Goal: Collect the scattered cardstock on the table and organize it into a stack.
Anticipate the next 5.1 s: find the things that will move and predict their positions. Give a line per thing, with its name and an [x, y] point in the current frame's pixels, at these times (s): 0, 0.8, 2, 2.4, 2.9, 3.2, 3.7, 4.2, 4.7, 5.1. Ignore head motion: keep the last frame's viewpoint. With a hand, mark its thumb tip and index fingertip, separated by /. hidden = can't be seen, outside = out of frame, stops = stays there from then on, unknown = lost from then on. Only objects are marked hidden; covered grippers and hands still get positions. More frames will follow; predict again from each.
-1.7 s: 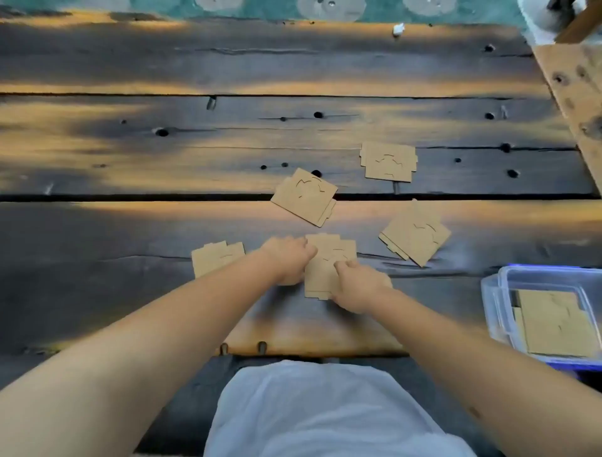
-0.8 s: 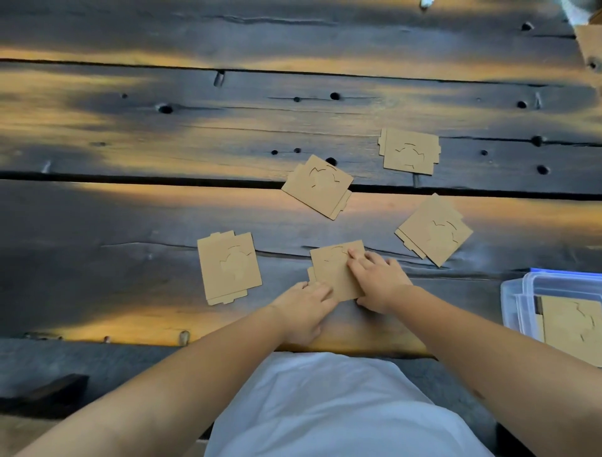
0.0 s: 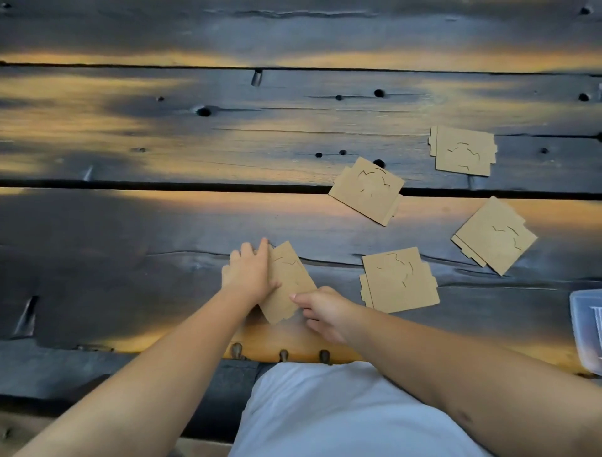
brown cardstock piece: [282, 282] [427, 288] [444, 263] [415, 204] [390, 165] [391, 168] [414, 183] [550, 227] [578, 210] [552, 204]
brown cardstock piece: [367, 191] [367, 191] [367, 191] [367, 191] [373, 176] [371, 178] [385, 181] hidden hidden hidden
brown cardstock piece: [495, 236] [495, 236] [495, 236] [495, 236] [495, 236] [495, 236] [495, 236] [495, 236] [517, 248] [498, 230]
left hand: [280, 280]/[264, 242] [360, 296]/[365, 289] [364, 262]/[362, 264] [349, 202]/[345, 197] [342, 190]/[337, 184] [342, 190]/[334, 185] [361, 209]/[351, 186] [464, 230]/[462, 198] [504, 212]/[521, 210] [466, 208]/[472, 195]
right hand: [288, 297]/[291, 299] [406, 282]/[419, 262] [420, 264]/[419, 262] [396, 228]/[399, 230] [383, 210]/[388, 205] [379, 205]/[389, 204] [401, 225]/[407, 207] [489, 265]/[494, 259] [478, 261]/[480, 264] [481, 253]/[484, 256]

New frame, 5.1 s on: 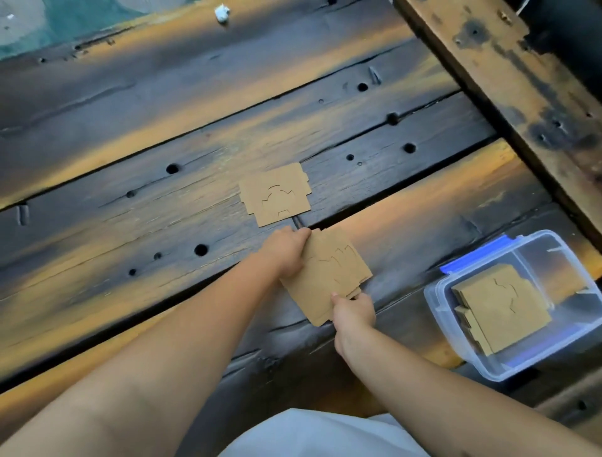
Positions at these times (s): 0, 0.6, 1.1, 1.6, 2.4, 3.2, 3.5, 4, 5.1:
brown cardstock piece: [322, 280] [263, 299] [231, 292] [226, 280] [225, 310] hidden hidden hidden hidden
brown cardstock piece: [343, 256] [262, 245] [211, 248] [209, 239] [203, 249] hidden hidden hidden hidden
brown cardstock piece: [276, 194] [276, 194] [276, 194] [275, 198] [268, 250] [245, 328] [248, 316] [248, 322] [229, 306]
left hand: [301, 256]/[305, 234] [241, 300]/[218, 273] [209, 300]/[203, 284] [205, 287]/[200, 271] [216, 304]/[209, 285] [219, 366]/[217, 331] [219, 338]/[193, 314] [188, 329]/[206, 315] [213, 318]/[200, 301]
right hand: [335, 293]/[342, 291] [284, 285]/[289, 278] [247, 234]/[257, 223] [265, 222]/[255, 175] [288, 233]/[301, 220] [263, 332]/[258, 291] [265, 322]/[263, 294] [265, 323]/[265, 291] [250, 303]/[239, 256]

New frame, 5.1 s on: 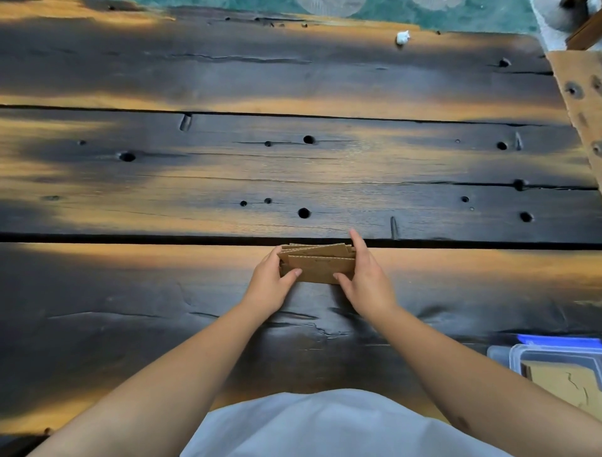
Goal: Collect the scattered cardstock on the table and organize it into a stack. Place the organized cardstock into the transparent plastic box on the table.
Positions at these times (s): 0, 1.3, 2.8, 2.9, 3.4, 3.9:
brown cardstock piece: [318, 268] [318, 268] [409, 370] [422, 374] [501, 383] [554, 388]
left hand: [302, 270]/[299, 251] [298, 270]/[289, 251] [393, 386]/[379, 363] [409, 392]/[393, 365] [521, 418]/[490, 372] [598, 424]/[569, 396]
right hand: [335, 274]/[349, 231] [331, 273]/[344, 262] [445, 407]/[461, 378] [462, 415]/[480, 386] [563, 421]/[573, 387] outside

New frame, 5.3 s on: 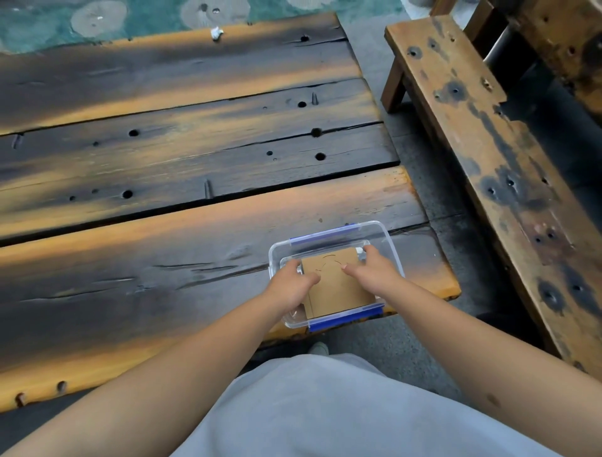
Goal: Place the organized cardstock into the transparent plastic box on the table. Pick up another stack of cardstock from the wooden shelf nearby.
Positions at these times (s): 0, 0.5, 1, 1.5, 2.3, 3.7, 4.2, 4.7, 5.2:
left hand: [316, 270]/[306, 260] [321, 265]/[314, 213] [389, 359]/[443, 277] unknown
right hand: [340, 263]/[362, 246] [336, 277]/[371, 237] [386, 374]/[485, 350] unknown

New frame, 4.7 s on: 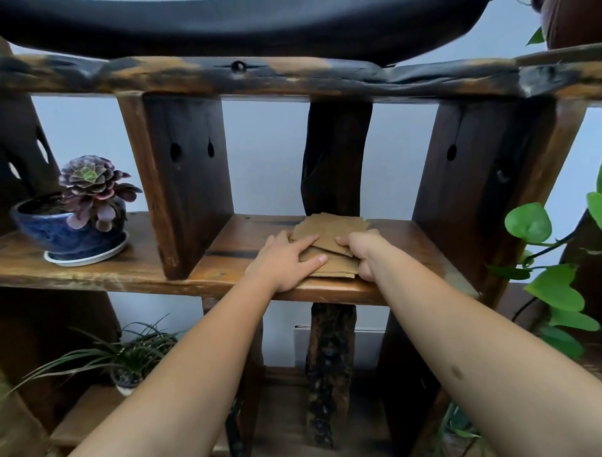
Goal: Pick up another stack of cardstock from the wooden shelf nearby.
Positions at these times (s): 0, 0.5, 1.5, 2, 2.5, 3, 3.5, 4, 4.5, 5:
stack of brown cardstock: [329, 243] [319, 203] [330, 228] [333, 238] [338, 243] [344, 326] [366, 418] outside outside hidden
left hand: [324, 255]/[318, 233] [295, 208]/[278, 202] [318, 252]/[293, 213] [322, 244]/[304, 217] [317, 249]/[292, 219] [309, 335]/[305, 305] [335, 426]/[311, 371] outside outside unknown
right hand: [333, 239]/[358, 238] [335, 219]/[355, 196] [331, 254]/[368, 202] [340, 242]/[364, 209] [348, 246]/[366, 226] [362, 324]/[363, 303] [382, 409]/[376, 382] outside/[311, 456] outside unknown

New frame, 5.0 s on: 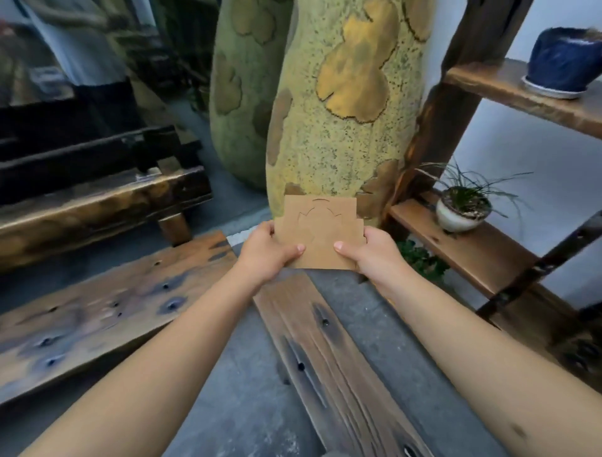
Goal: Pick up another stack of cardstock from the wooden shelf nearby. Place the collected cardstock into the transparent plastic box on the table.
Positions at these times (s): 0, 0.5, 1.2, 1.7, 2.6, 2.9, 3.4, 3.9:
stack of brown cardstock: [320, 232] [127, 296] outside outside outside outside outside outside
left hand: [304, 244]/[286, 231] [114, 319]/[88, 315] outside outside outside outside outside outside
right hand: [333, 243]/[339, 233] [148, 297]/[151, 282] outside outside outside outside outside outside

